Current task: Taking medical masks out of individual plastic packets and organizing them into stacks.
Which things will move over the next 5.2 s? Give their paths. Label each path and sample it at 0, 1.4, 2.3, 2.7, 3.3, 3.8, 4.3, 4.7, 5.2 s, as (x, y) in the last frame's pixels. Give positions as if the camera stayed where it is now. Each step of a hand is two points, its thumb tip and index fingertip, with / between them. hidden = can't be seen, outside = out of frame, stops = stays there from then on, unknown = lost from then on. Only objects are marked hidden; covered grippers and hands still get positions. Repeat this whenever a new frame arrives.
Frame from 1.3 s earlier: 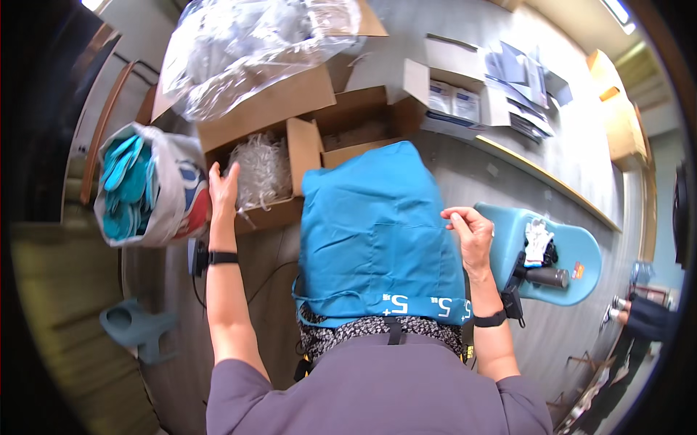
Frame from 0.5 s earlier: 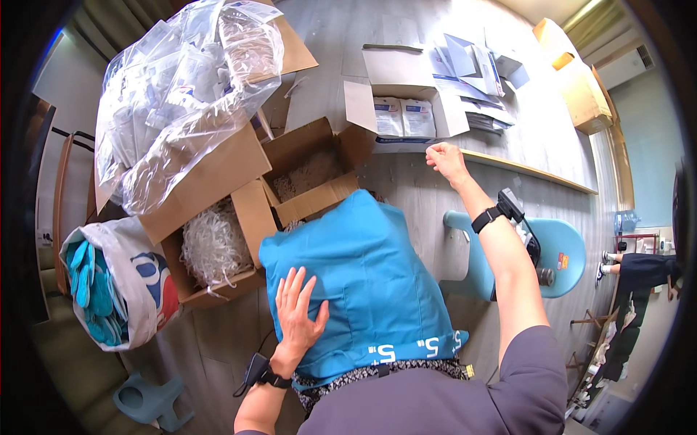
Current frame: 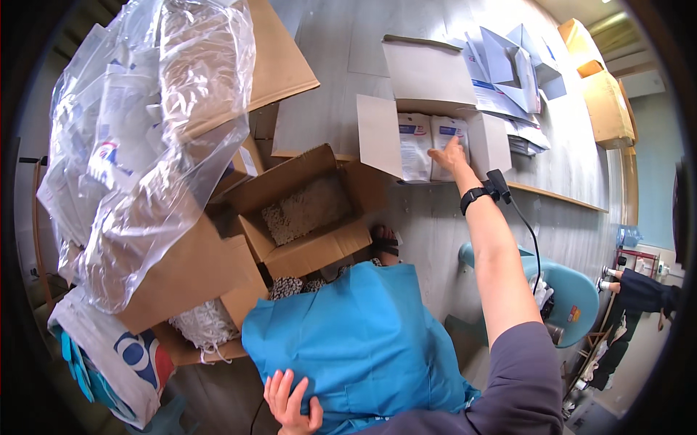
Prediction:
stack of plastic mask packets: (449, 144) (426, 377) (353, 417) (362, 418) outside outside (357, 430) outside outside
left hand: (312, 400)/(304, 382) (393, 421)/(392, 433) (336, 422)/(316, 399) (339, 420)/(323, 413) (383, 427)/(375, 427) outside (362, 420)/(353, 416) (372, 434)/(363, 429) (371, 432)/(366, 422)
right hand: (430, 151)/(455, 139) (455, 356)/(443, 342) outside (387, 391)/(394, 379) (386, 428)/(391, 428) (400, 384)/(409, 383) (374, 402)/(378, 393) (377, 429)/(380, 426) (379, 428)/(385, 428)

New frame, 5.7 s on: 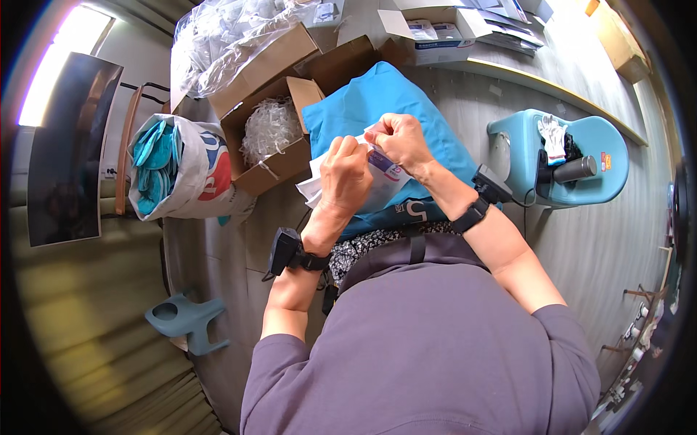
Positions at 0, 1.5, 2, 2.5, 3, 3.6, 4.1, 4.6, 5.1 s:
stack of plastic mask packets: (366, 178) (371, 179) (371, 180) (363, 170) (372, 179) (369, 185) (371, 185) (383, 175) (381, 172)
left hand: (364, 155)/(365, 157) (369, 148)/(364, 141) (373, 146)/(368, 144) (398, 194)/(403, 193) (373, 141)/(366, 146) (373, 144)/(367, 143) (398, 158)/(385, 167) (362, 138)/(355, 145) (372, 162)/(365, 145)
right hand: (367, 133)/(375, 140) (389, 140)/(387, 130) (381, 138)/(384, 141) (390, 134)/(402, 138) (385, 134)/(387, 127) (382, 140)/(384, 141) (382, 123)/(389, 127) (416, 116)/(423, 114) (425, 119)/(426, 117)

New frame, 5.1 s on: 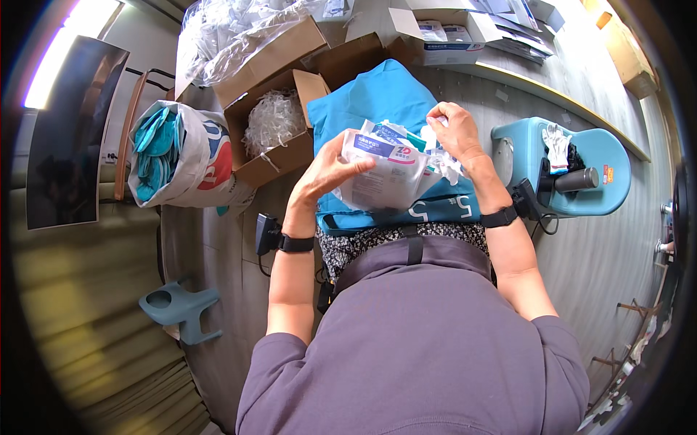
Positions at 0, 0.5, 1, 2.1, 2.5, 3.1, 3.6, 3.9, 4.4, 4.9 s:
stack of plastic mask packets: (383, 171) (368, 165) (363, 158) (424, 141) (437, 149) (441, 154) (441, 154) (440, 158) (442, 153) (448, 161)
left hand: (376, 161)/(369, 143) (370, 164)/(366, 147) (351, 146)/(360, 145) (371, 130)/(382, 128) (399, 171)/(392, 130) (409, 171)/(405, 153) (389, 165)/(387, 158) (395, 168)/(398, 153) (365, 162)/(375, 152) (400, 165)/(405, 161)
right hand: (430, 120)/(432, 118) (442, 101)/(440, 90) (367, 215)/(369, 154) (461, 133)/(460, 119) (479, 149)/(473, 136) (486, 158)/(481, 147) (486, 156)/(484, 149) (477, 159)/(476, 149) (487, 158)/(486, 150) (488, 161)/(486, 151)

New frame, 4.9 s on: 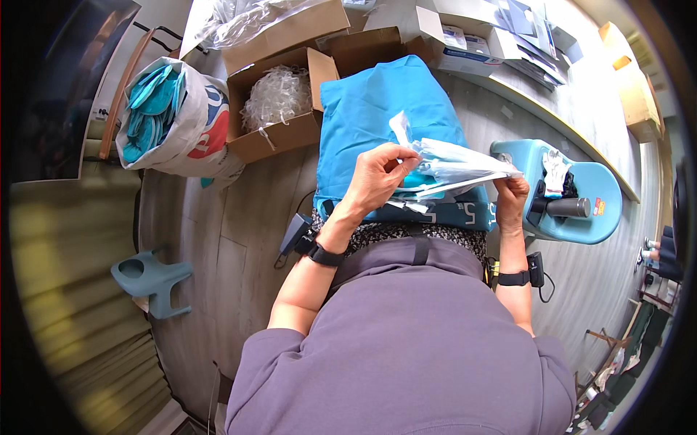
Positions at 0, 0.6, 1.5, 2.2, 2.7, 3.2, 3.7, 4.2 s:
stack of plastic mask packets: (457, 166) (457, 174) (463, 165) (464, 172) (471, 163) (496, 148) (483, 136) (501, 133)
bunch of teal folded masks: hidden hidden (375, 174) (396, 209) (399, 192) (398, 173) (412, 201) (401, 170)
left hand: (412, 162)/(416, 159) (424, 190)/(417, 178) (342, 147)/(359, 143) (432, 163)/(434, 151) (422, 152)/(410, 149) (354, 119)/(370, 140) (437, 199)/(431, 128) (383, 128)/(386, 113)
right hand: (493, 174)/(493, 164) (491, 173)/(490, 162) (500, 172)/(500, 165) (496, 171)/(496, 161) (505, 163)/(504, 157) (526, 167)/(527, 160) (511, 157)/(512, 151) (525, 159)/(529, 153)

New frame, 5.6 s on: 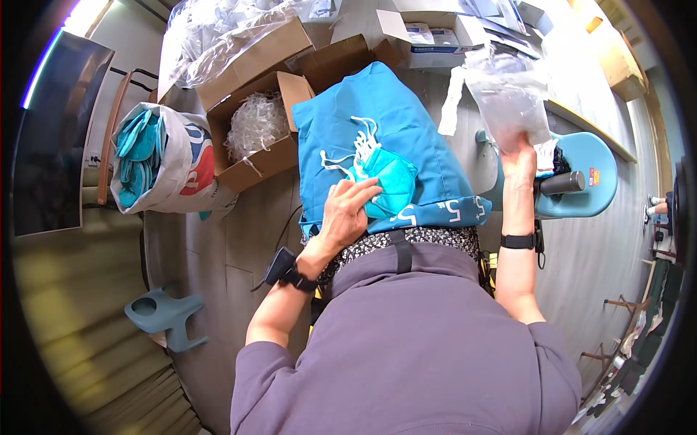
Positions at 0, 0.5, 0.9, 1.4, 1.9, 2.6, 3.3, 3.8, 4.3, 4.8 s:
stack of plastic mask packets: (506, 98) (385, 94) (298, 65) outside hidden hidden hidden hidden hidden hidden
teal mask with white straps: (392, 176) (392, 171) (392, 171) (392, 171) (392, 171) (405, 145) (425, 112) (435, 92) (418, 117) (404, 115)
left hand: (357, 209)/(377, 192) (384, 117)/(368, 108) (290, 80)/(282, 75) (243, 17)/(246, 28) (362, 134)/(360, 122) (377, 148)/(370, 137) (418, 150)/(411, 144) (310, 122)/(327, 131) (365, 102)/(383, 119) (396, 121)/(401, 140)
right hand: (519, 128)/(519, 119) (422, 116)/(416, 112) (411, 117)/(398, 125) (417, 119)/(404, 127) (426, 118)/(410, 121) (415, 130)/(416, 135) (440, 92)/(439, 97) (452, 87)/(451, 91) (394, 109)/(384, 91) (409, 92)/(403, 103)

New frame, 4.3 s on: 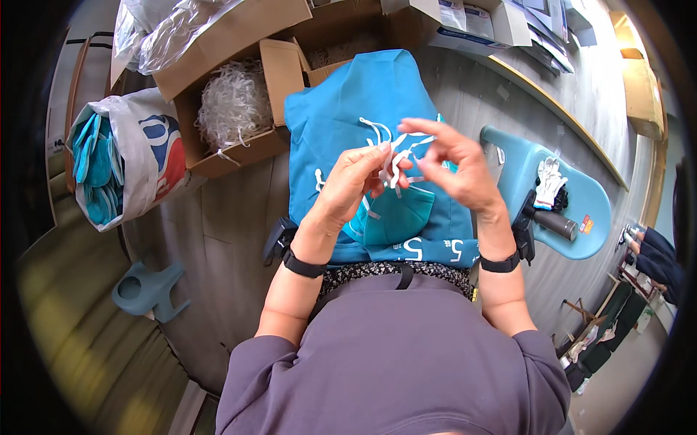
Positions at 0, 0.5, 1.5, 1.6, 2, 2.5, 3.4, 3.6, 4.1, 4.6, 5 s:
teal mask with white straps: (441, 154) (427, 153) (417, 202) (429, 210) (497, 216) (485, 216) (469, 217) (476, 210) (418, 239) (413, 225) hidden
teal mask with white straps: (400, 214) (400, 214) (400, 214) (400, 214) (400, 214) (395, 213) (456, 179) (476, 193) (382, 214) (369, 199) (413, 163)
left hand: (385, 143)/(404, 167) (423, 193)/(423, 209) (395, 255)/(392, 272) (395, 240)/(404, 259) (381, 185)/(381, 183) (378, 201)/(366, 197) (406, 242)/(399, 238) (306, 278)/(322, 279) (366, 219)/(381, 236) (388, 211)/(386, 238) (422, 223)/(413, 246)
right hand: (420, 158)/(413, 131) (447, 146)/(436, 160) (493, 197)/(476, 207) (516, 224)/(491, 223) (450, 211)/(446, 183) (419, 209)/(427, 204) (493, 167)/(488, 167) (503, 160)/(498, 162) (394, 221)/(385, 181) (411, 197)/(399, 201) (462, 167)/(456, 173)

